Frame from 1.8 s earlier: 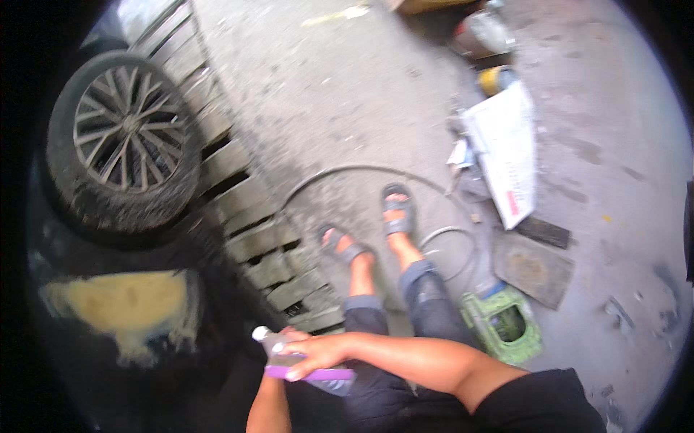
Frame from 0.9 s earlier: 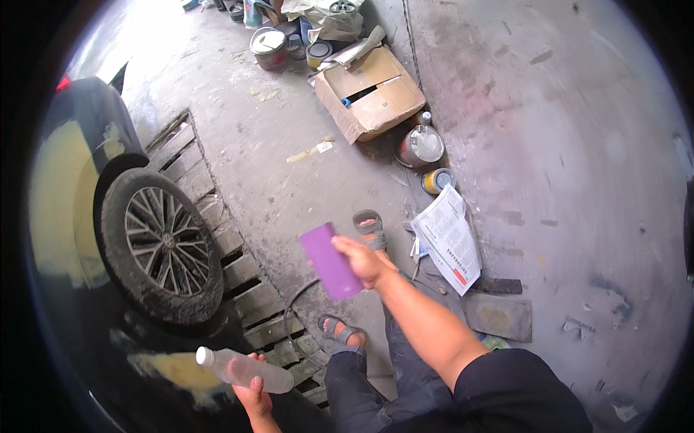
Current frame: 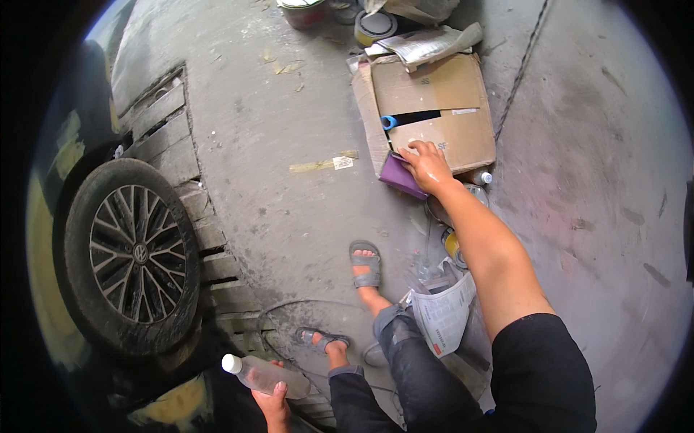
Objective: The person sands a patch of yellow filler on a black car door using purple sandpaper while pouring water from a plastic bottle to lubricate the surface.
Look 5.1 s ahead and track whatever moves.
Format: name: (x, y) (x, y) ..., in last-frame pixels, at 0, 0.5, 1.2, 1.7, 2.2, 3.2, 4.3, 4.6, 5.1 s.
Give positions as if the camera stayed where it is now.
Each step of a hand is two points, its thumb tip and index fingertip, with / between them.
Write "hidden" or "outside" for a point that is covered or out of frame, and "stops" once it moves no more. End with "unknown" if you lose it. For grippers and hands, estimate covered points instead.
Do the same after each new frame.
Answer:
clear plastic water bottle with white cap: (268, 377) (255, 396) outside outside outside outside outside outside outside
purple sandpaper sheet: (402, 176) (394, 211) (197, 396) (158, 404) (155, 409) (211, 375) (224, 365) (215, 378) (178, 395)
left hand: (282, 384)/(256, 363) (276, 402)/(253, 384) outside/(236, 425) outside outside outside/(232, 432) outside/(240, 430) outside/(237, 432) outside
right hand: (405, 166)/(400, 151) (393, 204)/(395, 191) (192, 400)/(192, 393) (159, 403)/(144, 398) (160, 410)/(141, 401) (214, 379)/(201, 368) (226, 369)/(215, 358) (217, 381)/(205, 370) (180, 398)/(166, 386)

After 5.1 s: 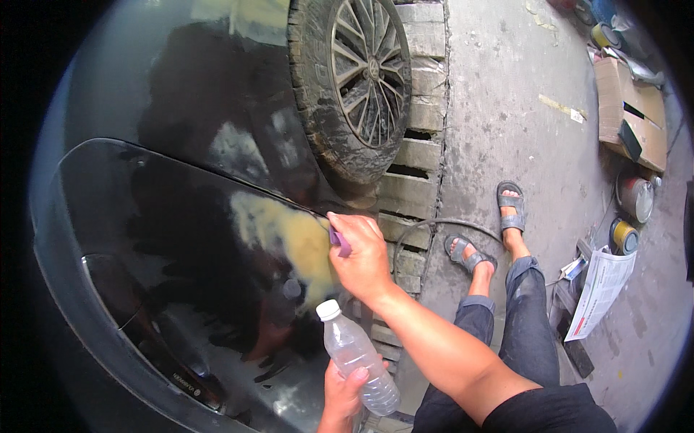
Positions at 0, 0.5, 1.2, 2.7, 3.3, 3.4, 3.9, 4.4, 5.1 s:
clear plastic water bottle with white cap: (358, 359) (340, 376) (316, 392) (267, 408) (260, 408) (261, 405) (263, 401) (267, 406) (288, 407)
purple sandpaper sheet: (339, 240) (305, 235) (347, 205) (271, 272) (251, 209) (280, 289) (296, 318) (316, 336) (306, 288)
left hand: (364, 369)/(359, 345) (344, 391)/(343, 357) (303, 417)/(323, 369) (238, 426)/(274, 379) (237, 432)/(270, 380) (233, 430)/(267, 379) (231, 426)/(268, 375) (235, 428)/(273, 387) (278, 430)/(290, 391)
right hand: (334, 248)/(330, 216) (302, 241)/(297, 193) (357, 260)/(350, 198) (215, 301)/(217, 239) (183, 255)/(199, 173) (217, 316)/(231, 255) (248, 339)/(263, 292) (272, 349)/(290, 310) (258, 313)/(287, 263)

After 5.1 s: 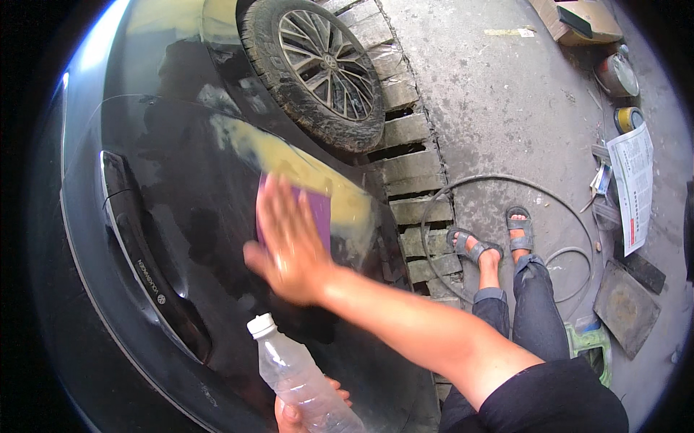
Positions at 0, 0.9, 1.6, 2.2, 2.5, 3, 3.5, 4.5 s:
clear plastic water bottle with white cap: (304, 384) (289, 381) (279, 362) (275, 355) (274, 354) (272, 351) (272, 355) (287, 360)
purple sandpaper sheet: (296, 220) (328, 272) (389, 248) (393, 233) (391, 239) (391, 226) (367, 230) (381, 220)
right hand: (253, 257)/(272, 194) (295, 300)/(312, 247) (358, 236)/(375, 218) (363, 221)/(378, 208) (361, 222)/(377, 210) (360, 207)/(377, 196) (329, 223)/(349, 195) (348, 204)/(365, 186)

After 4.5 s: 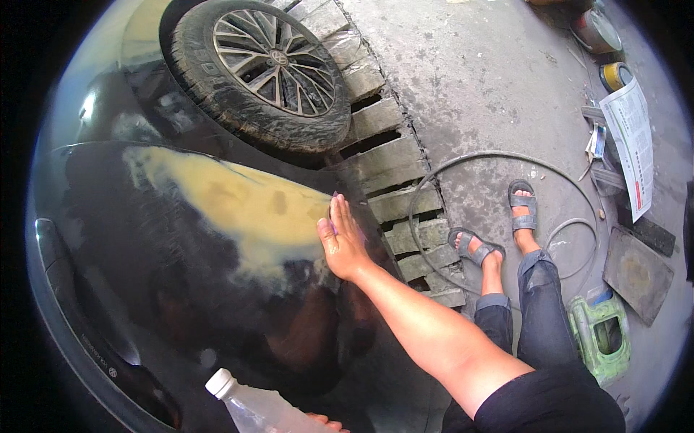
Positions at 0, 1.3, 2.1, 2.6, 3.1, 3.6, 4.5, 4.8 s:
clear plastic water bottle with white cap: (273, 415) (273, 422) (285, 427) (292, 431) (296, 418) (285, 412) (265, 408) (281, 414)
purple sandpaper sheet: (357, 231) (239, 276) (176, 174) (256, 228) (353, 237) (374, 233) (368, 222) (361, 242)
right hand: (315, 220)/(333, 194) (205, 328)/(189, 254) (131, 234)/(137, 156) (213, 286)/(214, 211) (303, 242)/(324, 205) (333, 224)/(350, 203) (336, 208)/(349, 192) (354, 267)/(366, 248)

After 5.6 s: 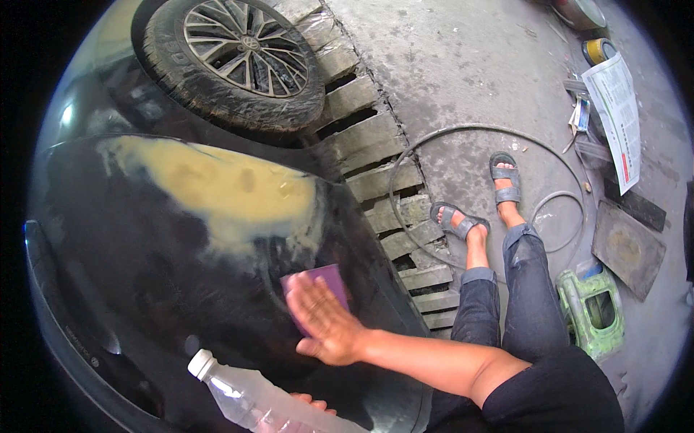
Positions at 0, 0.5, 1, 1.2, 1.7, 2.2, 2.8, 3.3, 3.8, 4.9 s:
clear plastic water bottle with white cap: (264, 404) (268, 408) (277, 412) (277, 408) (279, 407) (280, 405) (259, 404) (258, 401) (299, 397) (170, 414)
purple sandpaper sheet: (318, 294) (292, 298) (255, 271) (185, 153) (136, 134) (220, 158) (246, 244) (326, 193) hidden outside
left hand: outside/(289, 392) outside/(290, 390) outside/(295, 387) outside/(293, 386) outside/(291, 385) outside/(289, 386) outside/(291, 391) outside/(290, 388) (290, 419)/(295, 372) (152, 160)/(91, 151)
right hand: (294, 333)/(292, 278) (268, 346)/(252, 289) (224, 316)/(207, 248) (132, 201)/(148, 123) (99, 215)/(95, 135) (172, 237)/(169, 156) (214, 286)/(212, 216) (283, 182)/(304, 154) (356, 382)/(339, 337) outside/(159, 293)

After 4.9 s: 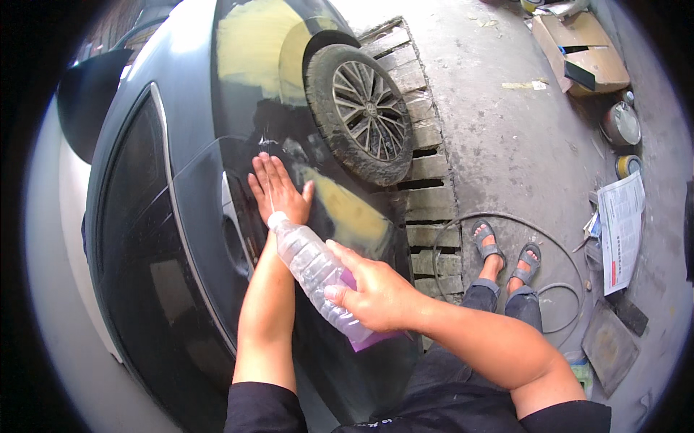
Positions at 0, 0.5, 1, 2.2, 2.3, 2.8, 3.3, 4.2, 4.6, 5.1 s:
clear plastic water bottle with white cap: (323, 279) (370, 333) (393, 346) (400, 335) (387, 333) (393, 335) (390, 328) (405, 340) (425, 357) (388, 355)
purple sandpaper sheet: (367, 325) (406, 366) (421, 377) (423, 364) (413, 364) (420, 366) (414, 361) (428, 367) (449, 378) (405, 370)
left hand: (310, 182)/(272, 157) (342, 224)/(328, 190) (344, 265)/(334, 231) (363, 253)/(360, 221) (330, 217)/(316, 183) (372, 229)/(367, 202) (366, 228)/(362, 199) (365, 242)/(360, 207) (389, 326)/(393, 303) (301, 207)/(268, 184)
right hand: (330, 291)/(338, 245) (374, 339)/(376, 306) (393, 352)/(395, 323) (403, 344)/(404, 317) (395, 346)/(394, 315) (399, 346)/(400, 318) (394, 341)/(395, 315) (408, 351)/(410, 327) (426, 364)/(425, 343) (398, 376)/(396, 343)

